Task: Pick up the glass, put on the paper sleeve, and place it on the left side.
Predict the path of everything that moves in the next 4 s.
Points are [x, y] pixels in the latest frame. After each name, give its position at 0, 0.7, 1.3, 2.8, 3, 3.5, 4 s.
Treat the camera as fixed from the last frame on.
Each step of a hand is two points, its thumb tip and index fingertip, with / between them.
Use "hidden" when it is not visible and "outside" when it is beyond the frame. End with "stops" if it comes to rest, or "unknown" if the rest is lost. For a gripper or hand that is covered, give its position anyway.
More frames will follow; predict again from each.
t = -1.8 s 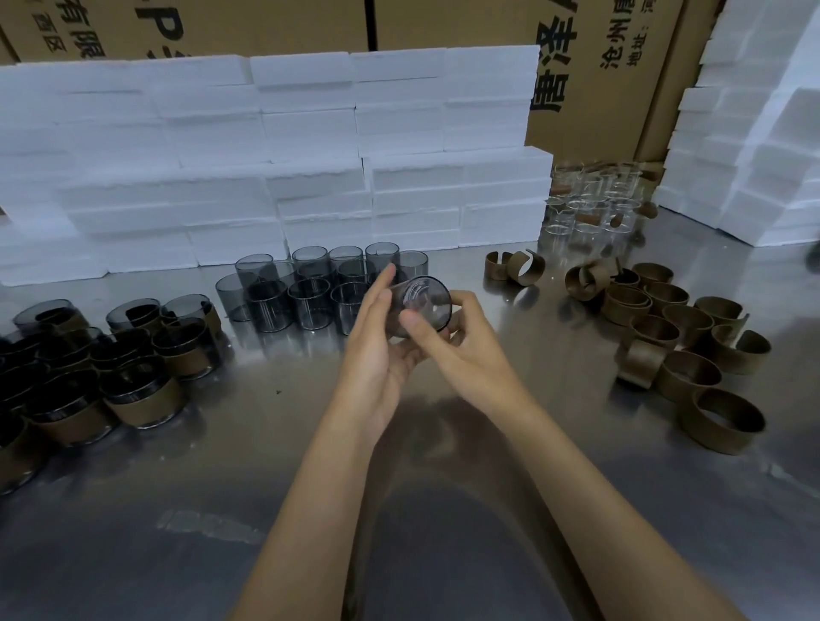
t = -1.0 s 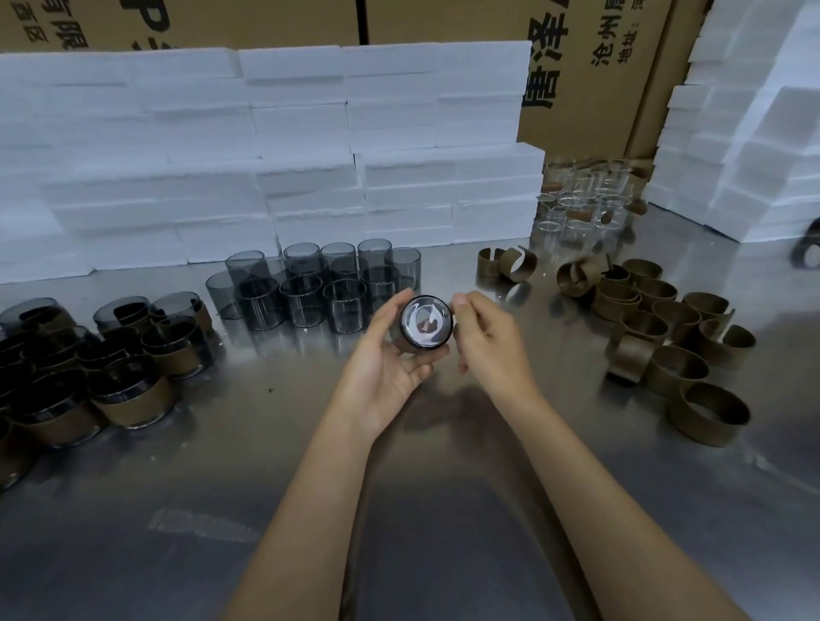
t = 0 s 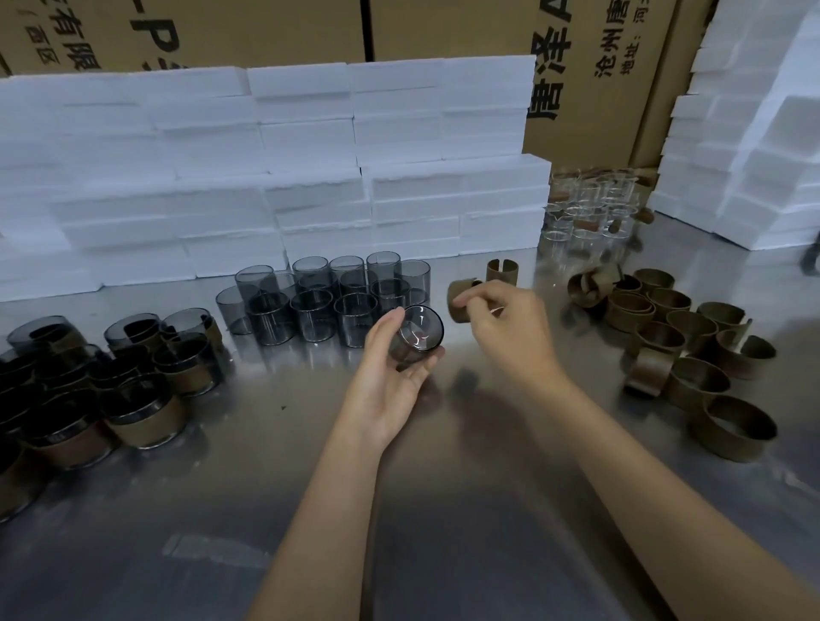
smoky gray glass: [416, 333] [428, 340] [447, 346] [436, 372] [456, 389] [476, 397] [473, 400]
brown paper sleeve: [465, 300] [442, 328] [443, 344] [426, 368] [446, 383] [464, 388] [462, 382]
left hand: [409, 313]/[411, 313] [426, 321]/[420, 318] [445, 331]/[433, 320] [391, 318]/[410, 341] [422, 327]/[428, 348] [439, 322]/[445, 349] [422, 316]/[438, 364]
right hand: [472, 300]/[450, 303] [437, 334]/[435, 301] [451, 319]/[451, 322] [435, 319]/[423, 345] [456, 315]/[430, 351] [448, 326]/[455, 350] [458, 316]/[470, 358]

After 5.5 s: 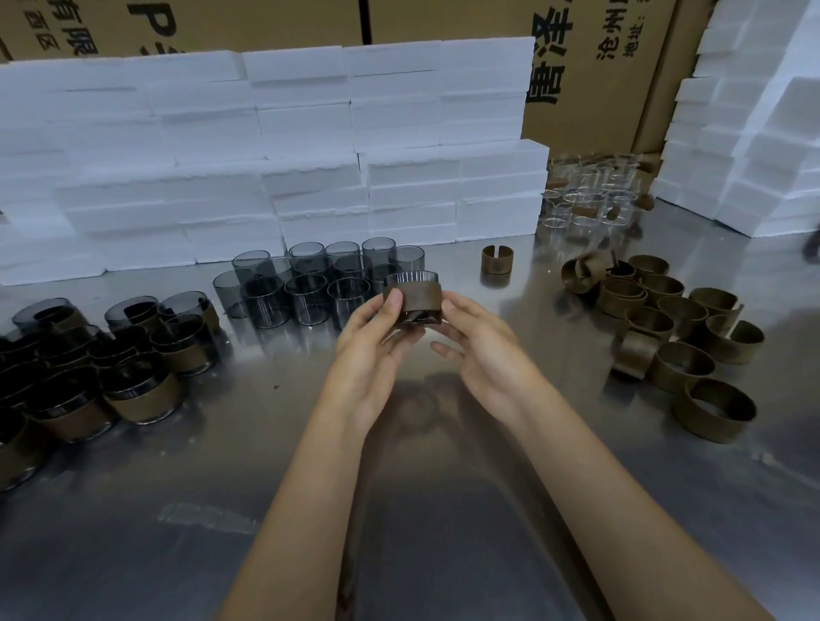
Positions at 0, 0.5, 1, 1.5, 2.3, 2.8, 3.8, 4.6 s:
smoky gray glass: [415, 298] [410, 307] [298, 354] [205, 363] stops
brown paper sleeve: [418, 298] [412, 309] [301, 368] [209, 374] stops
smoky gray glass: [350, 300] [350, 300] [350, 300] [350, 300] [350, 305] [417, 313] [432, 317] [443, 311]
left hand: [399, 297]/[398, 296] [407, 297]/[397, 294] [328, 343]/[297, 334] [301, 335]/[294, 321] [363, 335]/[355, 296] [422, 303]/[386, 300] [401, 306]/[409, 310] [423, 284]/[448, 302]
right hand: [444, 307]/[429, 295] [425, 315]/[428, 295] [410, 348]/[417, 332] [417, 344]/[417, 334] [419, 342]/[416, 337] [428, 287]/[430, 305] [460, 296]/[447, 304] [464, 276]/[424, 312]

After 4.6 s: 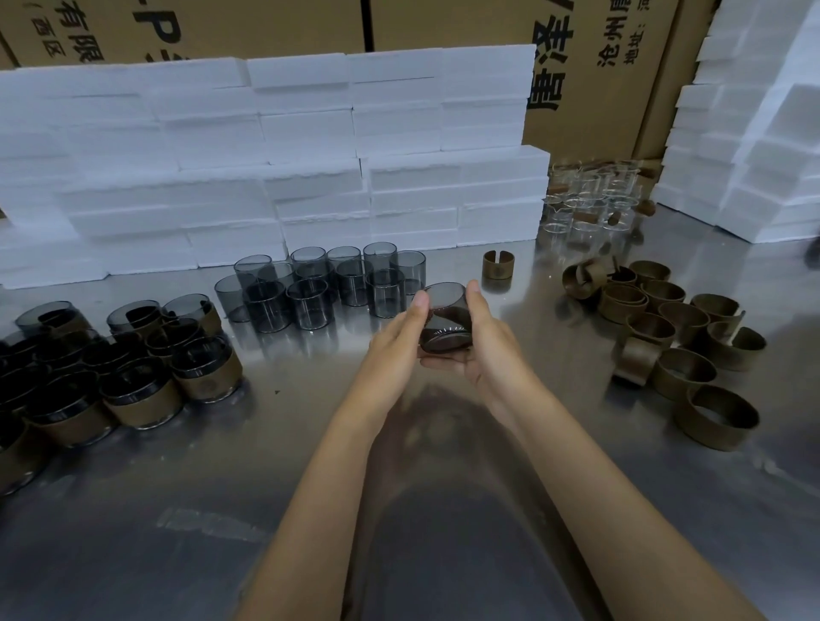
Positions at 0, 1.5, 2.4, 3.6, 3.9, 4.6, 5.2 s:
smoky gray glass: [445, 318] [425, 310] [428, 332] [415, 318] [417, 322] [408, 318] [406, 317]
brown paper sleeve: [498, 265] [498, 265] [498, 265] [498, 265] [498, 265] [498, 265] [479, 275]
left hand: [425, 289]/[449, 308] [396, 290]/[415, 296] [439, 308]/[406, 312] [383, 294]/[398, 281] [396, 294]/[428, 306] [397, 304]/[401, 295] [401, 301]/[408, 301]
right hand: [465, 282]/[425, 318] [451, 293]/[440, 290] [448, 305]/[416, 317] [412, 307]/[430, 306] [416, 305]/[432, 317] [492, 295]/[505, 268] [475, 290]/[484, 294]

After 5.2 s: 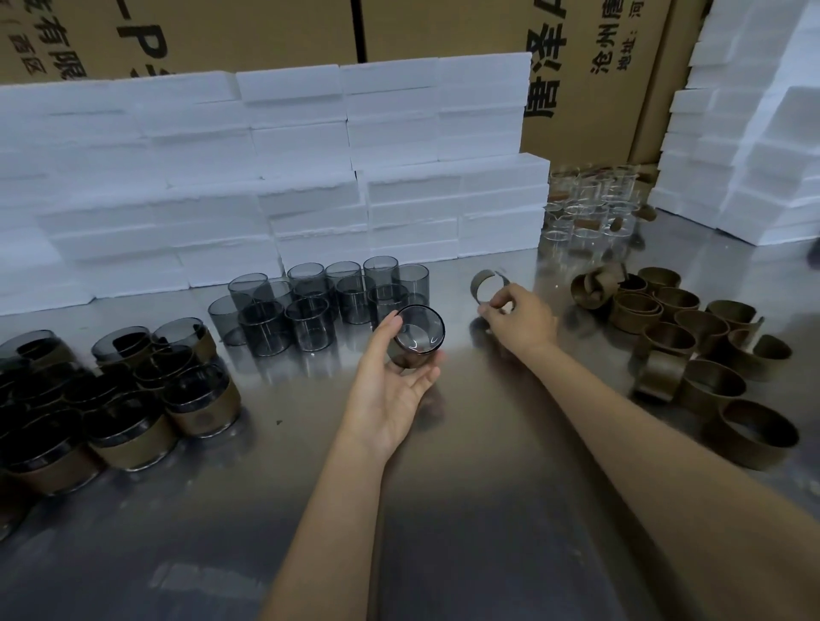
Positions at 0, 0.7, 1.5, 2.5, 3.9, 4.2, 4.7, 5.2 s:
smoky gray glass: [415, 335] [430, 333] [443, 345] [446, 342] [458, 389] [463, 390] [466, 392] [465, 385]
brown paper sleeve: [491, 289] [453, 332] [461, 347] [466, 352] [468, 393] [472, 393] [474, 393] [472, 382]
left hand: [409, 320]/[415, 318] [441, 324]/[428, 314] [455, 345]/[449, 321] [458, 354]/[444, 321] [445, 322]/[452, 343] [446, 324]/[447, 359] [443, 331]/[441, 364] [447, 308]/[444, 371]
right hand: [482, 303]/[492, 307] [447, 332]/[444, 335] [467, 298]/[426, 342] [478, 304]/[446, 344] [454, 325]/[463, 361] [459, 321]/[470, 355] [458, 333]/[479, 367] [461, 323]/[476, 357]

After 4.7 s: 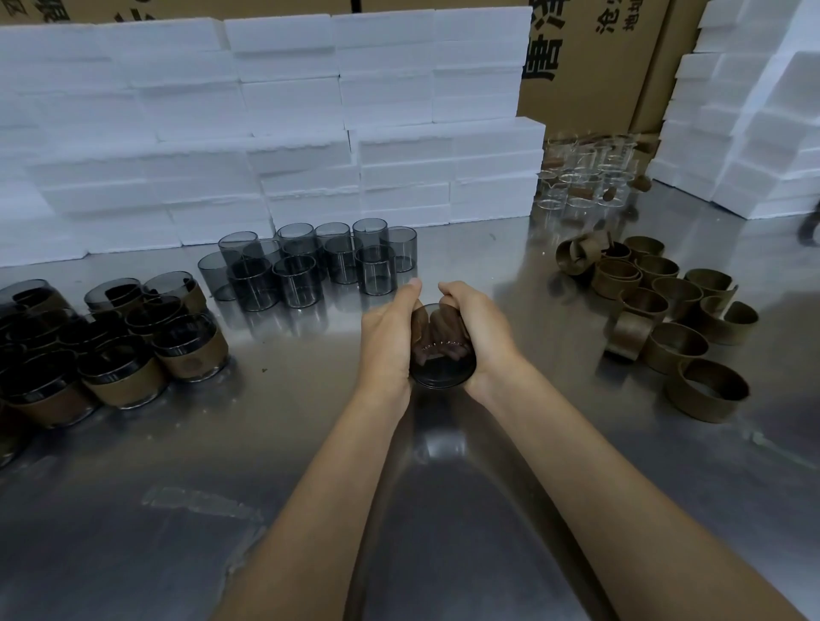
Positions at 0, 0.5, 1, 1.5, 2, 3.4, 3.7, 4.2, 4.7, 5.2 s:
smoky gray glass: [442, 346] [441, 339] [446, 322] [455, 303] [408, 278] [259, 321] [256, 323] [215, 304] stops
brown paper sleeve: [442, 341] [441, 331] [446, 323] [464, 305] [410, 278] hidden [256, 335] [222, 310] stops
left hand: [421, 287]/[417, 317] [424, 263]/[418, 322] [391, 272]/[426, 285] [467, 329]/[437, 267] [393, 268]/[414, 272] [304, 308]/[271, 268] [318, 313]/[315, 295] [259, 313]/[219, 303] [250, 268]/[252, 250] [235, 259]/[220, 267]
right hand: [436, 290]/[452, 320] [439, 280]/[450, 311] [446, 282]/[412, 309] [480, 269]/[429, 285] [434, 278]/[428, 267] [415, 328]/[423, 312] [420, 325]/[424, 315] [430, 322]/[426, 314] [437, 319]/[425, 316] [435, 313]/[424, 317]

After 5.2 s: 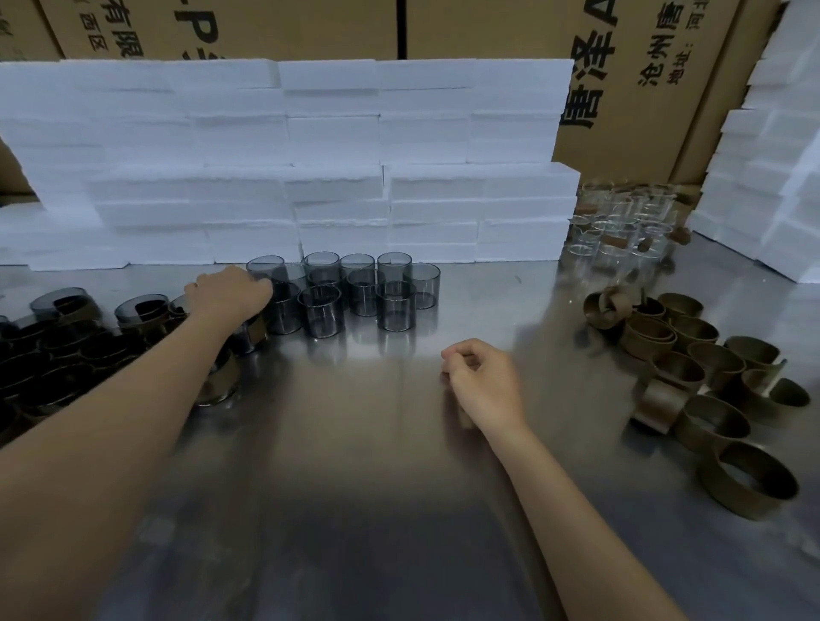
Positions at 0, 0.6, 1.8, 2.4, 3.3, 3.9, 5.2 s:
smoky gray glass: [238, 297] [254, 281] [435, 350] [440, 349] [432, 348] [434, 344] [435, 353]
left hand: [260, 284]/[245, 290] [275, 252]/[270, 260] [415, 322]/[437, 340] [451, 313]/[469, 324] [436, 312]/[443, 331] [420, 317]/[431, 323] [412, 333]/[424, 318]
right hand: [452, 357]/[439, 361] [454, 359]/[440, 364] [466, 306]/[415, 349] [433, 310]/[415, 321] [435, 312]/[423, 328] [474, 311]/[436, 318] [458, 328]/[431, 344]

